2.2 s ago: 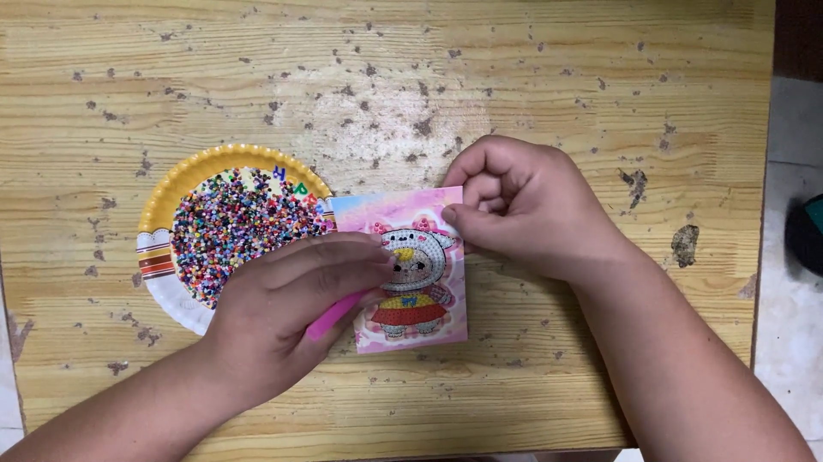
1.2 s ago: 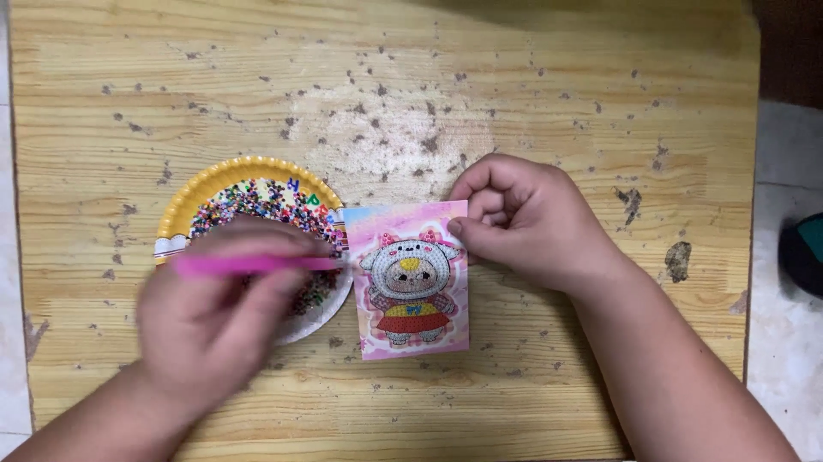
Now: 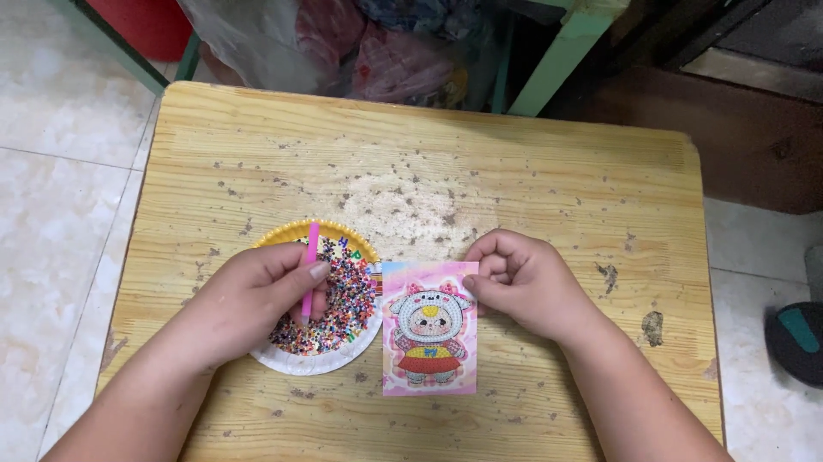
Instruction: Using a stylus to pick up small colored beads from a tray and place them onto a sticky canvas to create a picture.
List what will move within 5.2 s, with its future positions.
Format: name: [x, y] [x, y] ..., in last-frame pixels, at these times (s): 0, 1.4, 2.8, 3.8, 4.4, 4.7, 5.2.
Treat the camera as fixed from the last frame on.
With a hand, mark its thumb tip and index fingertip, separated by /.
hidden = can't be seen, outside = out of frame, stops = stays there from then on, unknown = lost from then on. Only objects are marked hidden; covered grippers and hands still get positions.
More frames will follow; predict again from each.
pink stylus pen: [310, 272] [243, 229] [234, 198] [224, 196] [226, 197] [238, 201] [244, 204]
left hand: [318, 266]/[325, 297] [261, 229]/[259, 260] [258, 199]/[261, 209] [238, 206]/[244, 195] [242, 208]/[241, 194] [254, 213]/[254, 207] [260, 218]/[256, 216]

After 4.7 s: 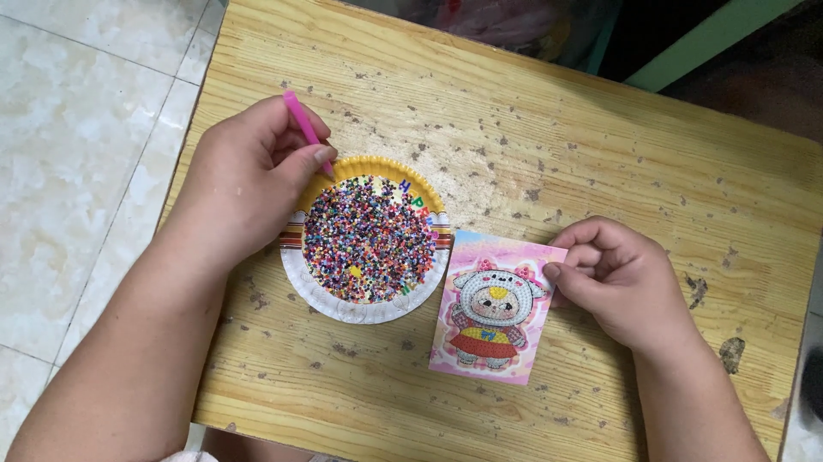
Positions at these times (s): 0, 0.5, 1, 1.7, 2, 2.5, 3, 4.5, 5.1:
pink stylus pen: [310, 135] [316, 139] [317, 142] [318, 145] [317, 145] [316, 145] [298, 126] [395, 263] [447, 321]
left hand: [324, 152]/[326, 145] [330, 158]/[328, 155] [335, 164]/[332, 163] [334, 163]/[331, 162] [335, 165]/[332, 165] [336, 165]/[333, 165] [325, 140]/[312, 137] [427, 271]/[415, 262] [468, 329]/[487, 303]
right hand: [547, 271]/[553, 256] [548, 271]/[551, 256] [547, 271]/[552, 257] [547, 271]/[551, 255] [548, 272]/[551, 257] [548, 272]/[551, 256] [546, 272]/[550, 257] [528, 270]/[536, 258] [529, 267]/[538, 256]

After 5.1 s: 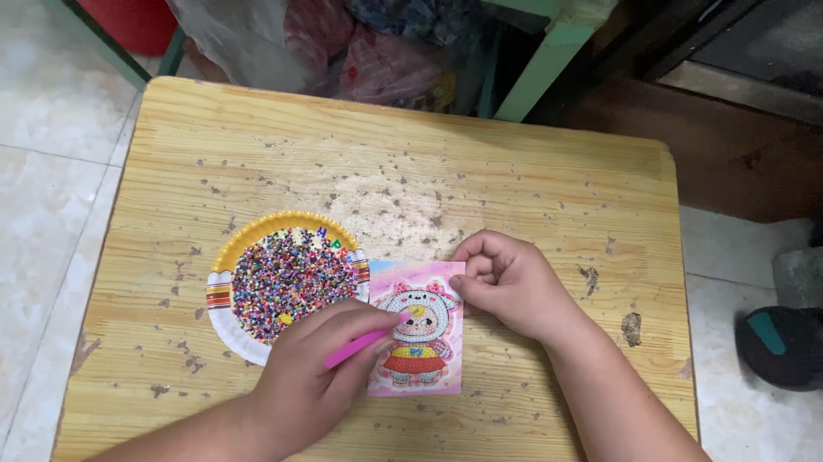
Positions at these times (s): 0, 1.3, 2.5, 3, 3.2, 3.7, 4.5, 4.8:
pink stylus pen: [366, 339] [367, 344] [387, 335] [387, 333] [386, 336] [385, 336] [246, 242] [202, 223]
left hand: [386, 343]/[400, 316] [388, 347]/[398, 326] [409, 334]/[413, 319] [408, 334]/[415, 317] [407, 335]/[411, 325] [405, 336]/[410, 323] [264, 238]/[270, 271] [231, 229]/[229, 215]

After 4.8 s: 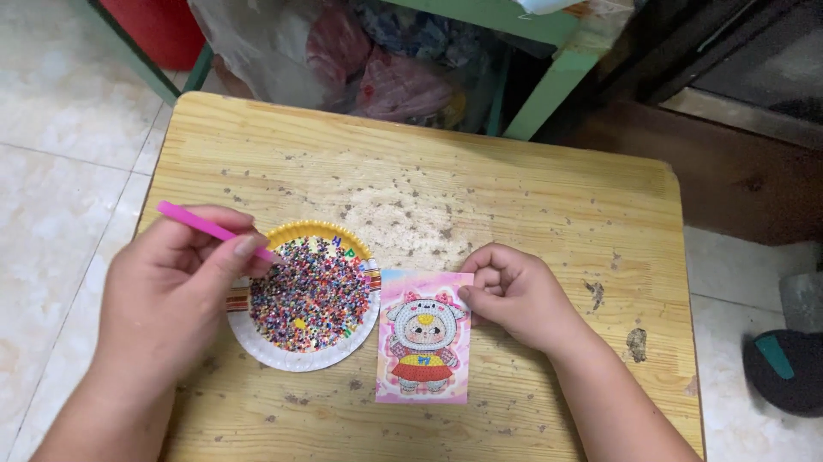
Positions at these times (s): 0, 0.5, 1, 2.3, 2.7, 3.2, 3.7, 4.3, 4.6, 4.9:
pink stylus pen: [220, 232] [195, 227] [227, 244] [247, 262] [251, 264] [281, 276] [396, 356] [333, 320] [284, 246] [294, 249]
left hand: [248, 239]/[245, 226] [217, 234]/[216, 233] [245, 250]/[242, 262] [262, 254]/[245, 286] [265, 254]/[252, 285] [293, 280]/[299, 277] [389, 366]/[413, 344] [342, 326]/[357, 305] [294, 247]/[304, 241] [300, 252]/[315, 245]
right hand: [459, 293]/[464, 282] [472, 291]/[473, 280] [480, 289]/[481, 275] [480, 289]/[481, 275] [480, 288]/[481, 277] [470, 292]/[472, 280] [455, 290]/[460, 279] stops

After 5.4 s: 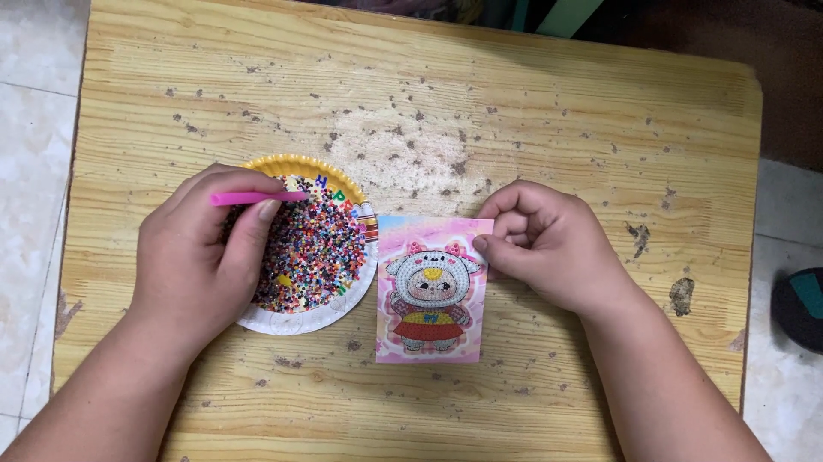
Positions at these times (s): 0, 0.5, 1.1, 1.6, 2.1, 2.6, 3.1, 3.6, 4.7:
pink stylus pen: [260, 198] [403, 331] [409, 321] [409, 318] [376, 312] [198, 217] [231, 241] [258, 213] [240, 220]
left hand: [268, 200]/[284, 192] [397, 348]/[424, 318] [404, 342]/[430, 306] [406, 329]/[429, 303] [391, 322]/[405, 303] [208, 191]/[222, 240] [251, 221]/[244, 270] [268, 201]/[286, 223] [258, 199]/[270, 234]
right hand: [477, 243]/[482, 229] [475, 242]/[481, 226] [477, 243]/[479, 228] [475, 243]/[478, 227] [476, 242]/[478, 226] [484, 245]/[487, 229] [492, 243]/[493, 227] stops

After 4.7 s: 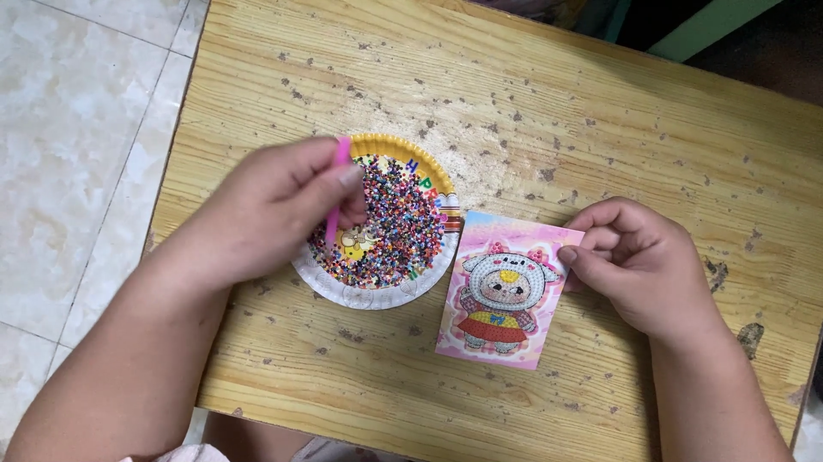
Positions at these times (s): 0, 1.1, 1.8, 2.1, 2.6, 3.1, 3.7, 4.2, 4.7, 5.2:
pink stylus pen: [337, 191] [310, 163] [313, 165] [312, 164] [312, 162] [269, 161] [284, 220] [287, 217] [277, 227] [270, 223]
left hand: [358, 173]/[361, 209] [326, 153]/[317, 186] [329, 156]/[321, 189] [321, 152]/[322, 183] [325, 156]/[323, 174] [283, 157]/[301, 167] [297, 217]/[310, 220] [299, 213]/[312, 222] [305, 229]/[306, 223] [290, 229]/[302, 213]

